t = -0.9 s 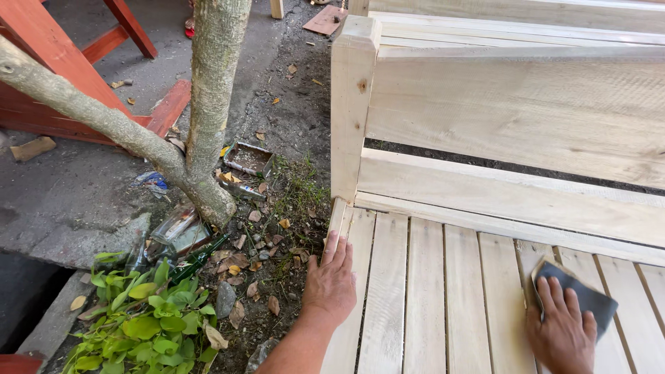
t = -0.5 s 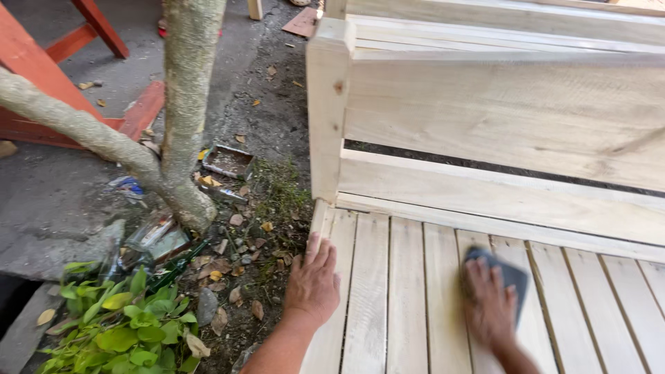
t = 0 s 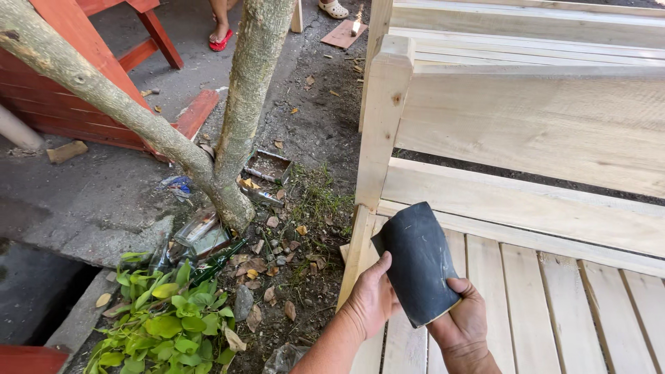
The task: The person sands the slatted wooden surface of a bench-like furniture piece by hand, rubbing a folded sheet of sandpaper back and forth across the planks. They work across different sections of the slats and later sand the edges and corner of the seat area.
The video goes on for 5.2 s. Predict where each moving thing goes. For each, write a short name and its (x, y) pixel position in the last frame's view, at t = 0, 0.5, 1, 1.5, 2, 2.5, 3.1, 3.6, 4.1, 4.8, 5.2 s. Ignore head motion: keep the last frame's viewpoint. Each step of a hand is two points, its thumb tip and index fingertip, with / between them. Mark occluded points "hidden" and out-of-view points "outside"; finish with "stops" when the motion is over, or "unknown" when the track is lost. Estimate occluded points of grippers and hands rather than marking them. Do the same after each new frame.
dark gray sandpaper sheet: (418, 264) (346, 291) (356, 265) (380, 254) (344, 302) (351, 295) (351, 285) (359, 280) (363, 279) (371, 239) (371, 256)
left hand: (392, 253)/(403, 256) (355, 306)/(353, 269) (375, 274)/(371, 242) (374, 245)/(382, 247) (378, 322)/(369, 278) (371, 322)/(358, 280) (366, 310)/(358, 268) (379, 297)/(363, 257) (385, 299)/(369, 259) (385, 267)/(368, 232) (391, 275)/(362, 240)
right hand: (452, 281)/(429, 264) (431, 272)/(439, 243) (414, 275)/(424, 239) (404, 243)/(396, 234) (415, 260)/(426, 240) (411, 261)/(423, 240) (408, 268)/(424, 246) (392, 285)/(413, 260) (400, 278)/(418, 256) stops

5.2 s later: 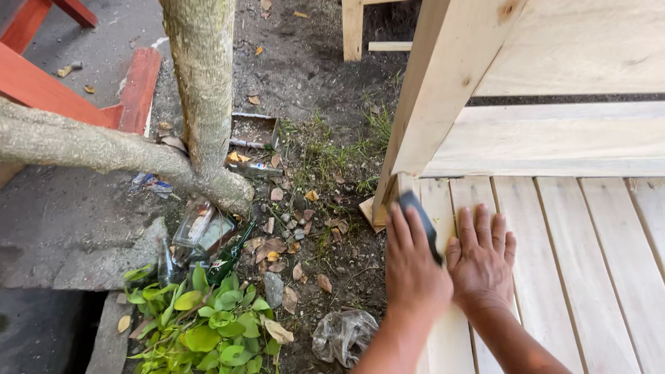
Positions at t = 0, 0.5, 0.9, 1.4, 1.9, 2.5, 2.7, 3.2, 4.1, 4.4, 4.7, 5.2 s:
dark gray sandpaper sheet: (418, 221) (418, 236) (423, 301) (423, 288) (399, 257) (393, 247) (385, 215) (384, 226) (393, 239) (403, 257) (408, 282) (410, 263)
left hand: (448, 238)/(403, 204) (443, 264)/(404, 219) (447, 331)/(413, 283) (437, 303)/(411, 264) (404, 255)/(402, 228) (398, 241)/(396, 226) (388, 210)/(403, 216) (387, 222)/(404, 225) (393, 232)/(403, 225) (410, 261)/(398, 233) (415, 283)/(397, 254) (419, 272)/(401, 237)
right hand: (451, 240)/(466, 207) (453, 238)/(467, 207) (456, 241)/(467, 209) (442, 224)/(446, 198) (427, 221)/(425, 197) (425, 225)/(424, 201) (425, 228)/(424, 203) (423, 230)/(423, 205) (424, 228)/(422, 205) (426, 228)/(420, 208) (434, 229)/(425, 210) (455, 269)/(446, 243)

